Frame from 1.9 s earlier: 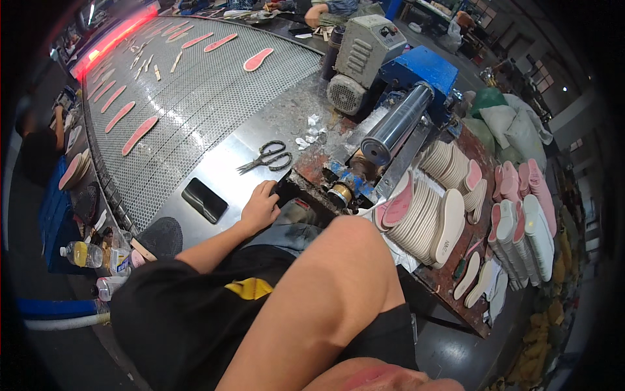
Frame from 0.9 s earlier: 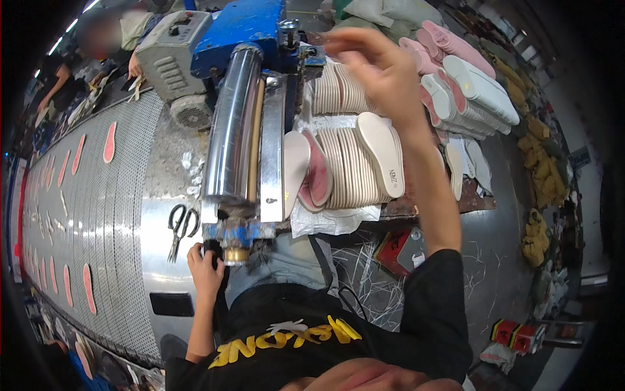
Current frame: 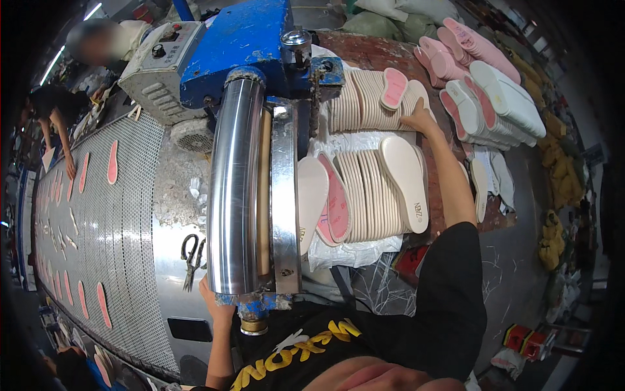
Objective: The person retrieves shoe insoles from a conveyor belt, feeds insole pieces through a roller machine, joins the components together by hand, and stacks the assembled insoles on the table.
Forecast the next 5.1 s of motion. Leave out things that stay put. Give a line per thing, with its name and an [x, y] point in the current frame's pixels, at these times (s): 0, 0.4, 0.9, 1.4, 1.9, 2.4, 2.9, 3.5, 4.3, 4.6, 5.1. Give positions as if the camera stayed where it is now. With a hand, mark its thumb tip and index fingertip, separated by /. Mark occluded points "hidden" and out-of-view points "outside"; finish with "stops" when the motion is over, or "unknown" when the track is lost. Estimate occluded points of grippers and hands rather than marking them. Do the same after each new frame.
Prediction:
stack of beige insoles: [413, 103] [425, 91] [438, 244] [312, 336] [278, 343] [153, 267] [249, 14] [225, 46] stops
beige insole with pink underside: [405, 181] [405, 181] [405, 181] [405, 181] [405, 181] [405, 181] [405, 181] [402, 167] [366, 178] [366, 178] hidden
beige insole with pink underside: hidden hidden hidden hidden hidden hidden hidden hidden [404, 171] [406, 171] [362, 189]
left hand: [231, 288]/[215, 276] [231, 286]/[223, 280] [249, 338]/[247, 332] [264, 367]/[271, 346] [266, 374]/[237, 344] [159, 337]/[101, 311] outside/[225, 13] [313, 353]/[324, 334] [319, 310]/[319, 306] [313, 308]/[314, 304] [298, 304]/[300, 299]
right hand: [402, 119]/[424, 99] [432, 90]/[452, 89] [458, 266]/[446, 235] [340, 334]/[318, 301] [301, 361]/[277, 330] outside/[293, 390] [398, 290]/[415, 260] [404, 204]/[429, 179] [405, 198]/[426, 183] [405, 198]/[425, 181] [408, 196]/[436, 174]

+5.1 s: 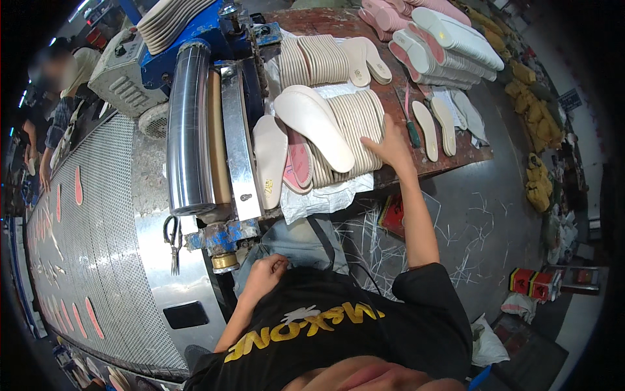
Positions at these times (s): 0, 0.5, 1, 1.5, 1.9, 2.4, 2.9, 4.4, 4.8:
stack of beige insoles: [367, 127] [371, 122] [368, 270] [341, 295] [338, 272] [299, 305] [377, 200] [354, 153] [354, 153]
beige insole with pink underside: [315, 125] [315, 125] [315, 125] [315, 125] [315, 125] [315, 125] [315, 125] [197, 140] [155, 167]
left hand: [283, 265]/[284, 261] [277, 267]/[278, 263] [324, 355]/[313, 310] [353, 335]/[344, 287] [326, 300]/[319, 257] [273, 345]/[241, 356] [363, 252]/[388, 223] [178, 186]/[169, 135] [160, 209]/[151, 172]
right hand: [366, 135]/[390, 111] [373, 147]/[396, 116] [416, 268]/[376, 230] [352, 296]/[333, 255] [364, 291]/[357, 247] [406, 327]/[423, 231] [387, 233]/[402, 183] [321, 126]/[325, 89] [330, 148]/[347, 119]

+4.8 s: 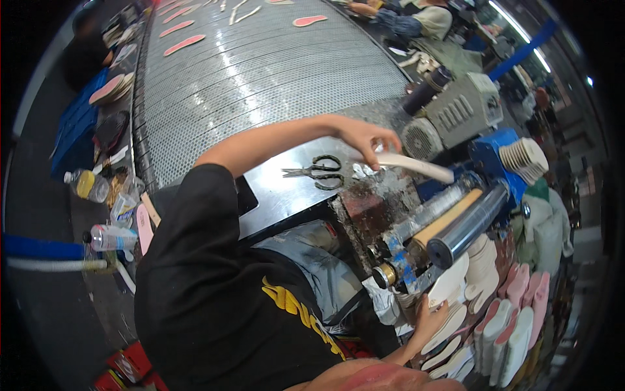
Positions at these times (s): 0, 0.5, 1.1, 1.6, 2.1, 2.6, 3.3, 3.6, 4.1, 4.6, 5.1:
beige insole with pink underside: [415, 166] [232, 94] [202, 57] stops
beige insole with pink underside: hidden hidden hidden [535, 156] [531, 228] [458, 215] [293, 120] [258, 110] [311, 33] stops
left hand: [374, 170]/[397, 150] [235, 94]/[240, 93] [262, 113]/[263, 111] [331, 199]/[336, 196] [368, 191]/[381, 188] [424, 194]/[464, 182] [275, 106]/[288, 118] [235, 98]/[252, 106] [270, 35]/[278, 47] [304, 102]/[299, 110] [364, 166]/[369, 165]
right hand: [426, 296]/[446, 300] [432, 303]/[449, 305] [525, 284]/[542, 280] [516, 135]/[531, 141] [550, 271]/[549, 259] [489, 278]/[492, 268] [430, 297]/[428, 292] [416, 299]/[417, 292] [415, 318]/[420, 308] [442, 323]/[453, 324] [424, 304]/[442, 309]

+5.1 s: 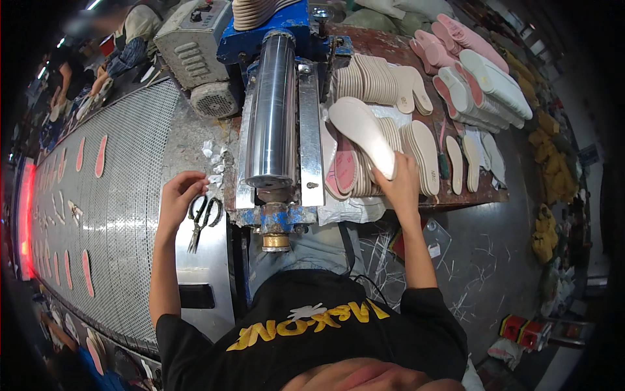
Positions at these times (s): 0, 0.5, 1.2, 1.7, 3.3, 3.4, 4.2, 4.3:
beige insole with pink underside: [363, 134] [345, 127] [198, 164] [135, 249] [98, 279] stops
beige insole with pink underside: hidden hidden hidden hidden [369, 107] [360, 106] [179, 168] [161, 200]
left hand: [200, 184]/[202, 177] [230, 156]/[229, 120] [199, 196]/[189, 160] [131, 255]/[134, 245] [220, 191]/[214, 164] [227, 177]/[218, 138] [170, 192]/[177, 173] [146, 212]/[164, 204]
right hand: [377, 171]/[395, 153] [388, 150]/[385, 117] [369, 160]/[389, 140] [383, 153]/[395, 138] [420, 96]/[405, 88] [407, 99]/[392, 94] [372, 146]/[386, 126] [371, 147]/[387, 125]

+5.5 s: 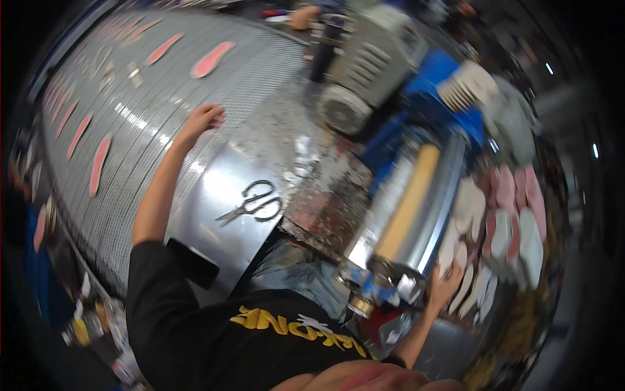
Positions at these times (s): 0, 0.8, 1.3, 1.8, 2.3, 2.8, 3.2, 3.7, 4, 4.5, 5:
beige insole with pink underside: [447, 249] [477, 263] [241, 211] [129, 214] [125, 207] [120, 197] [104, 211] stops
beige insole with pink underside: hidden hidden hidden hidden hidden [471, 68] [499, 198] [417, 194] [360, 159] [187, 166] [227, 67]
beige insole with pink underside: hidden hidden hidden hidden hidden hidden hidden hidden [431, 229] [436, 242] [440, 239]
left hand: [220, 107]/[222, 114] [359, 199]/[390, 146] [241, 196]/[251, 175] [131, 207]/[138, 202] [142, 210]/[136, 201] [135, 202]/[129, 194] [199, 186]/[201, 171] [370, 196]/[408, 157] [306, 160]/[346, 125] [170, 152]/[189, 155] [188, 82]/[197, 95]
right hand: [440, 268]/[453, 259] [439, 242]/[449, 234] [426, 247]/[440, 236] [437, 244]/[450, 235] [482, 127]/[493, 110] [462, 72]/[474, 80] [528, 236]/[527, 223] [468, 247]/[483, 238] [432, 248]/[442, 239] [433, 250]/[441, 244] [424, 262]/[439, 253]

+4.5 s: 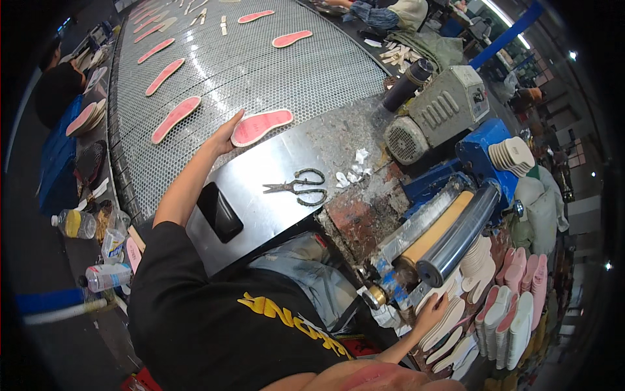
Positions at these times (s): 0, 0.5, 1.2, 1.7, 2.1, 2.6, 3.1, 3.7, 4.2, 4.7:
beige insole with pink underside: [261, 127] [325, 64] stops
beige insole with pink underside: [441, 288] [448, 283] [462, 271] [427, 194] [316, 159] [184, 147] [188, 152] stops
beige insole with pink underside: hidden hidden hidden hidden hidden hidden [524, 156] [530, 214] [449, 251] [398, 179]
left hand: [244, 112]/[258, 123] [281, 63]/[282, 78] [414, 175]/[428, 157] [394, 184]/[426, 157] [313, 173]/[323, 154] [188, 145]/[197, 143] [288, 205]/[290, 203] [292, 214]/[290, 208] [419, 223]/[453, 202] [350, 170]/[394, 154]
right hand: [436, 295]/[445, 293] [424, 305]/[439, 302] [455, 303]/[477, 284] [431, 291]/[443, 285] [427, 291]/[440, 285] [432, 290]/[445, 284] [525, 159]/[536, 168] [551, 262]/[551, 246] [475, 296]/[475, 282] [430, 287]/[443, 286]

